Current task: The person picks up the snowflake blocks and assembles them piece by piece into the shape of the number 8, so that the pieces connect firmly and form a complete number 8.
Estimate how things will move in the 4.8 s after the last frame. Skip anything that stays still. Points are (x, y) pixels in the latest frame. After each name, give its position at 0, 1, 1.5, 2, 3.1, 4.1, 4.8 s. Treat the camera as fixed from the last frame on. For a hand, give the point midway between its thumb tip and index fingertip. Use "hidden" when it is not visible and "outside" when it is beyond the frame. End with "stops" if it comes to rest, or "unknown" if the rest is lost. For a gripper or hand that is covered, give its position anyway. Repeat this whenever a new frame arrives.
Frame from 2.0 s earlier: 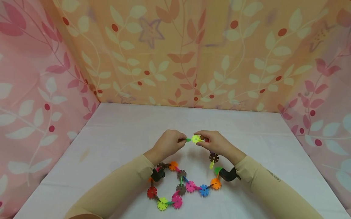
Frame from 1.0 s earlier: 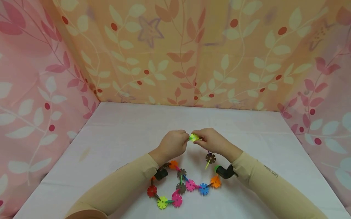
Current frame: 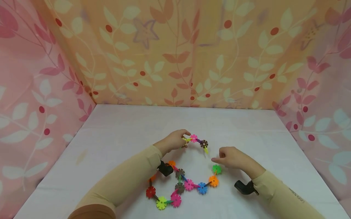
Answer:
short chain of snowflake blocks: (195, 139) (190, 145) (180, 150) (181, 144) stops
large looped chain of snowflake blocks: (180, 174) (184, 168) (184, 170) (184, 171) (183, 169) stops
left hand: (189, 141) (196, 145) (190, 145) (190, 137) (196, 142) (197, 142) (198, 141)
right hand: (215, 161) (206, 151) (206, 156) (201, 152) (199, 147) (201, 143) (201, 142)

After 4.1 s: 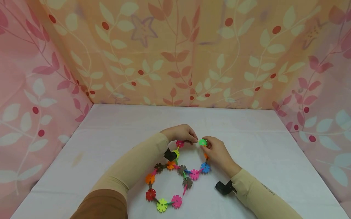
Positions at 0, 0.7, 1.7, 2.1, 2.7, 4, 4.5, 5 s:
large looped chain of snowflake blocks: (182, 170) (182, 169) (185, 169) (185, 170) (187, 169) (189, 168) (192, 169) (192, 169)
left hand: (197, 143) (198, 143) (199, 143) (200, 143) (201, 142) (202, 141) stops
right hand: (201, 144) (201, 143) (202, 141) (205, 143) (204, 142) (205, 140) stops

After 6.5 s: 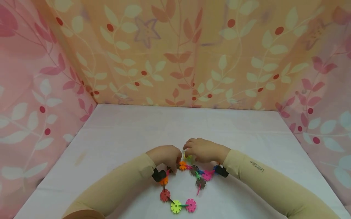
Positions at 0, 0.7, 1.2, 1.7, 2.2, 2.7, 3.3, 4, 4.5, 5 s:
short chain of snowflake blocks: (190, 159) (204, 160) (214, 160) (217, 163) (219, 164) (217, 163) (215, 163) stops
left hand: (176, 170) (182, 166) (185, 160) (188, 161) (193, 175) (192, 173) (192, 172) (193, 170) (180, 169) (162, 166)
right hand: (191, 159) (196, 165) (200, 164) (203, 169) (203, 169) (201, 167) (198, 167) (198, 166) (196, 165) (185, 184)

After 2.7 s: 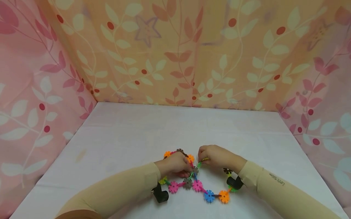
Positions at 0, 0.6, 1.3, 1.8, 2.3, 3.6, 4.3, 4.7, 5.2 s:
left hand: (191, 173) (190, 171) (191, 169) (179, 168) (161, 165) (171, 183) (174, 186) (177, 186) (177, 184)
right hand: (200, 166) (197, 167) (197, 165) (195, 165) (183, 183) (185, 187) (187, 185) stops

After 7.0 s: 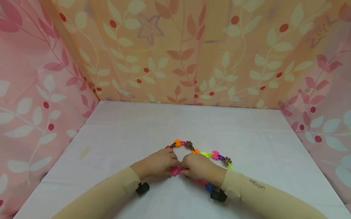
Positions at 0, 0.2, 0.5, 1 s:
left hand: (176, 171) (173, 165) (167, 155) unknown
right hand: (182, 172) (199, 156) (216, 157) unknown

